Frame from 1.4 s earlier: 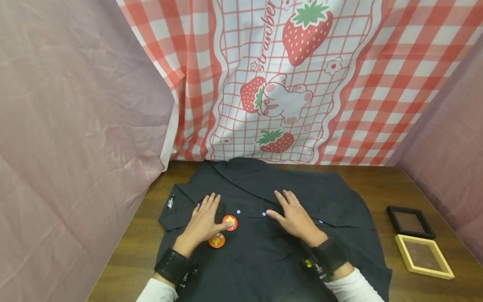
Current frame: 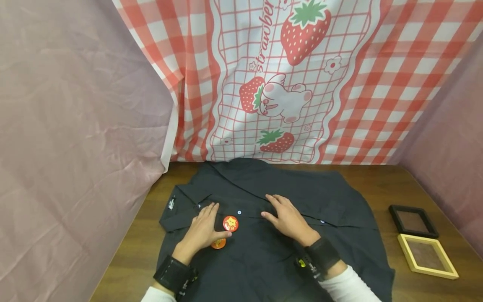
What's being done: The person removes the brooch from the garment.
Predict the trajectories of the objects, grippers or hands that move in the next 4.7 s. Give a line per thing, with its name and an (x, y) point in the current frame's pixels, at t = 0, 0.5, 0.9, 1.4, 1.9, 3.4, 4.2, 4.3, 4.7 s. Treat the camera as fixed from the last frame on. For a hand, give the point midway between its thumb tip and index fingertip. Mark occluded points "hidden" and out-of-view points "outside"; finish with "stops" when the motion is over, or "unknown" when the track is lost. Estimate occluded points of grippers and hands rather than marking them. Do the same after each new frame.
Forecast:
left hand: (230, 217) (230, 219) (231, 221) (229, 223) (230, 225) (229, 229) (229, 232) stops

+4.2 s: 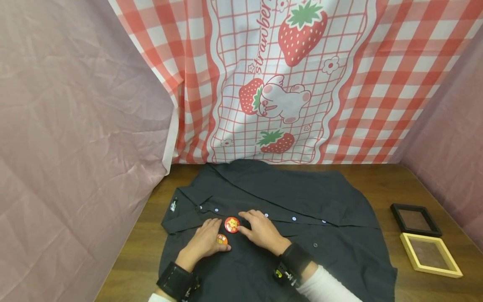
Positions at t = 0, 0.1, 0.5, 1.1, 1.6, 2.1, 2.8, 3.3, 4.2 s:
right hand: (242, 220) (242, 220) (239, 221) (237, 223) (237, 225) stops

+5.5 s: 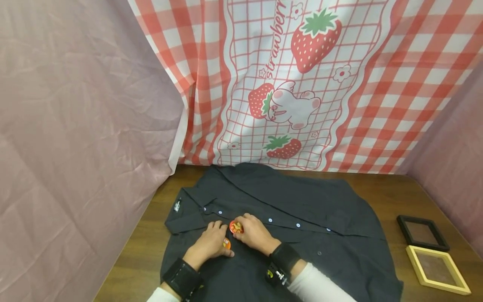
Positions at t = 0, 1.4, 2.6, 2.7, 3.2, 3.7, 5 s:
round red brooch with yellow star: (237, 227) (242, 228) (248, 228) (248, 228) (249, 228) (250, 227) (250, 224)
left hand: (235, 240) (235, 240) (238, 239) (237, 238) (239, 237) (241, 233) (245, 226)
right hand: (239, 228) (244, 229) (249, 230) (249, 229) (251, 229) (252, 229) (252, 225)

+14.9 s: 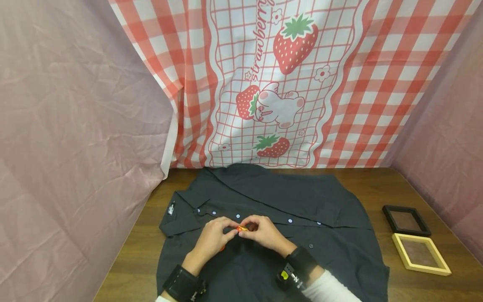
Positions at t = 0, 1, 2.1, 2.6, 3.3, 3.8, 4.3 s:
round red brooch with yellow star: (242, 229) (244, 227) (245, 227) (245, 225) (247, 224) (250, 223) (255, 223)
right hand: (244, 229) (244, 230) (245, 229) (245, 227) (247, 226) (249, 225) (254, 225)

